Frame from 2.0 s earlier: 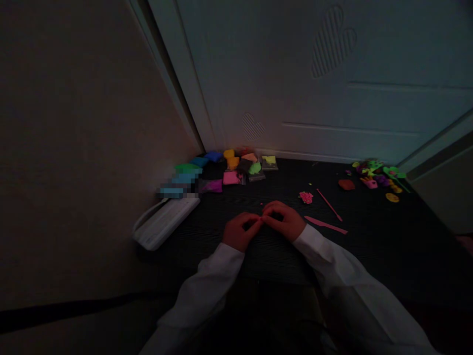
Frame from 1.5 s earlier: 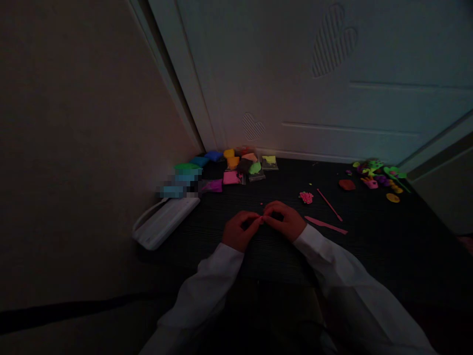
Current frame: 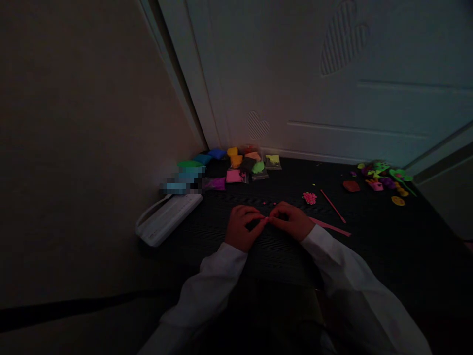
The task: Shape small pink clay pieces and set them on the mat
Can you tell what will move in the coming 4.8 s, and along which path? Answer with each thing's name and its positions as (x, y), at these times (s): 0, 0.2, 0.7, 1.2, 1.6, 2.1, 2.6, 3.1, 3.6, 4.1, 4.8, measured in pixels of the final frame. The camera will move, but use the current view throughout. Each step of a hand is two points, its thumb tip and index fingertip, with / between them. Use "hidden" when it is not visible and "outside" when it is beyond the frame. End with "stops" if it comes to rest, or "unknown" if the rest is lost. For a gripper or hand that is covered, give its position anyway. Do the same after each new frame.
left hand: (265, 222)/(265, 218) (265, 222)/(264, 218) (265, 222)/(264, 217) (261, 220)/(261, 213) (258, 212)/(263, 221) (261, 214)/(262, 216) (263, 216)/(262, 214) stops
right hand: (270, 220)/(270, 220) (270, 220)/(269, 218) (270, 219)/(269, 219) (270, 217)/(269, 215) (273, 218)/(267, 213) (271, 219)/(266, 208) (268, 217)/(267, 218) stops

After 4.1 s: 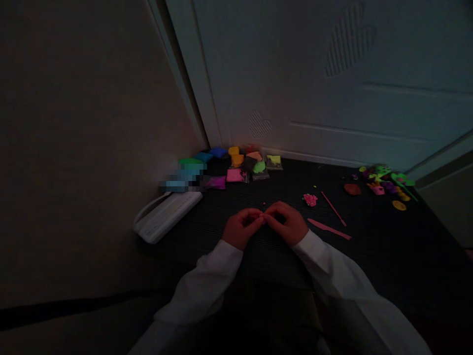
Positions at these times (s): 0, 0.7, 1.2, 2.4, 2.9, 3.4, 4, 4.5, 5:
small flattened pink clay piece: (263, 215) (263, 216) (263, 214) (262, 213) (260, 211) (267, 180) (275, 185) stops
left hand: (263, 220)/(262, 214) (264, 220)/(264, 217) (263, 219)/(262, 214) (260, 216)/(263, 216) (261, 212)/(262, 213) (270, 178)/(269, 181) (275, 186)/(275, 187) (275, 190)/(275, 189) (273, 190)/(274, 189)
right hand: (267, 217)/(265, 217) (266, 217)/(264, 216) (266, 215)/(265, 215) (269, 213)/(265, 211) (291, 194)/(286, 195) (288, 194)/(285, 195) (284, 187)/(282, 184) (279, 190)/(278, 190) (278, 192)/(277, 190)

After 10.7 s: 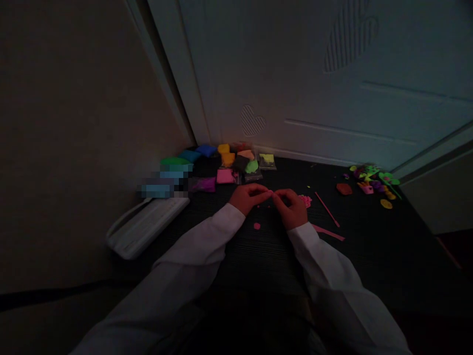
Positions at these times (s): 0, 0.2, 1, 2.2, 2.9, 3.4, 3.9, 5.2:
small flattened pink clay piece: (273, 193) (271, 193) (270, 208) (263, 226) stops
left hand: (270, 195)/(270, 193) (270, 195)/(270, 194) (258, 180)/(261, 184) (258, 181)/(261, 185) (258, 185)/(260, 189) (256, 214)/(251, 213) (258, 222)/(251, 218) (259, 224)/(251, 219)
right hand: (275, 196)/(273, 198) (275, 196)/(274, 197) (274, 208)/(273, 209) (267, 225)/(267, 226) stops

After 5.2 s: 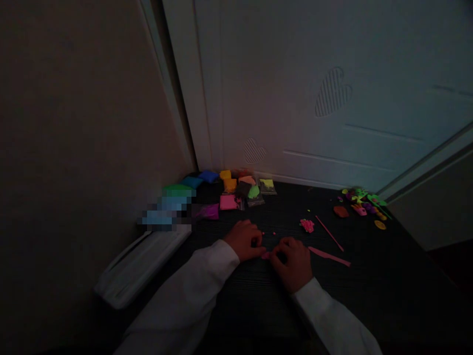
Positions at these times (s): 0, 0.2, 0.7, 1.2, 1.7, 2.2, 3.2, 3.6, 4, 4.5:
tiny pink clay ball: (263, 233) (263, 233) (263, 233) (263, 233) (267, 219) (273, 212) stops
left hand: (266, 252)/(258, 247) (269, 256)/(258, 248) (267, 247)/(260, 244) (263, 232)/(264, 225) (268, 222)/(266, 218) (271, 213)/(269, 200) (271, 215)/(269, 212) (274, 219)/(271, 210) (273, 219)/(270, 214) (273, 218)/(271, 208)
right hand: (272, 254)/(274, 256) (273, 255)/(274, 257) (281, 248)/(281, 248) (280, 226)/(275, 223) (284, 221)/(280, 218) stops

